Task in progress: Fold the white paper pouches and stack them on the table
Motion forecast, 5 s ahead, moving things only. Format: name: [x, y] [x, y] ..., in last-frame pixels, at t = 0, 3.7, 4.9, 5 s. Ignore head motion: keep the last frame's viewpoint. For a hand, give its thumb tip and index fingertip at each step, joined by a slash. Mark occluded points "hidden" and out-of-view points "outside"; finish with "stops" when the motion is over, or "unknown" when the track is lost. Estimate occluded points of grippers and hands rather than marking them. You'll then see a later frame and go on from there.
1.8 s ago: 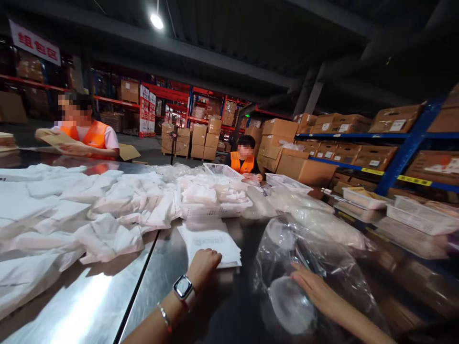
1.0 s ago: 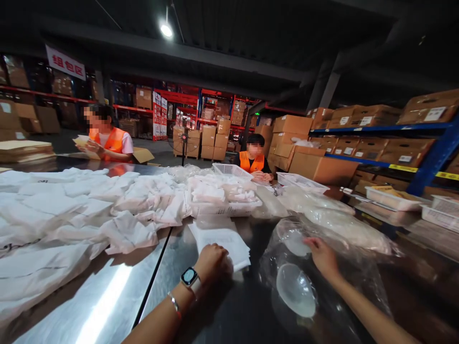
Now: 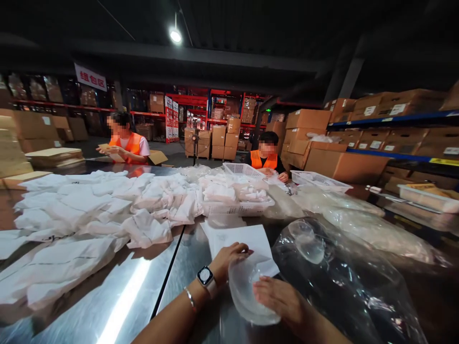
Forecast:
white paper pouch: [245, 245] [277, 293] [283, 299] [284, 302]
left hand: [248, 265]/[254, 255] [253, 255]/[265, 248] [266, 332]/[279, 327] [266, 335]/[279, 330]
right hand: [270, 308]/[256, 304] outside [316, 336]/[292, 324] [318, 340]/[294, 328]

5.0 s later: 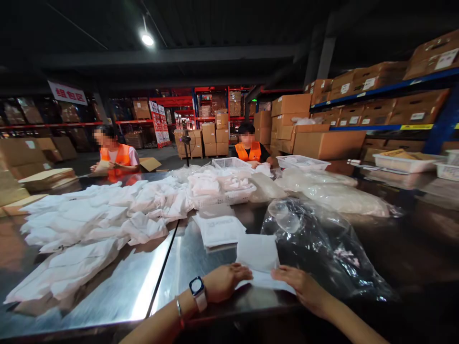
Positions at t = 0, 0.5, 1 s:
white paper pouch: [259, 261] [261, 283] [260, 281]
left hand: [245, 286]/[256, 282] [237, 271]/[238, 289] [229, 265]/[229, 267]
right hand: [286, 284]/[270, 280] [281, 274]/[289, 294] [275, 270]/[285, 287]

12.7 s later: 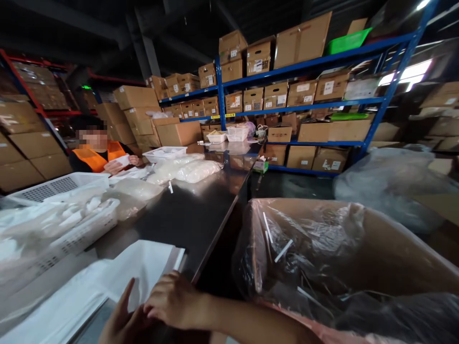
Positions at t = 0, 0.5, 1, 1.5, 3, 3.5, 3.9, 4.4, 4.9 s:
white paper pouch: [143, 270] [144, 272] [152, 275] [165, 272] [138, 311] [122, 269] [153, 268] [166, 280] [166, 288]
left hand: [151, 299]/[131, 281] [151, 302]/[131, 280] [153, 303]/[134, 279] [140, 317]/[146, 282] [98, 323]/[105, 310] unknown

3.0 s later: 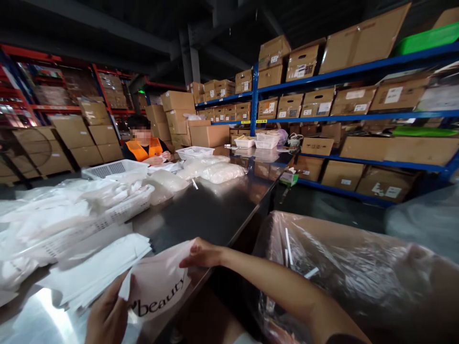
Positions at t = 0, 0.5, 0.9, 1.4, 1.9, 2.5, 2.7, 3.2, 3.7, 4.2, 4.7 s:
white paper pouch: [159, 284] [152, 245] [174, 252] [183, 266] [182, 273] [186, 268] [185, 272] [184, 249] [185, 252] [182, 254] [184, 258]

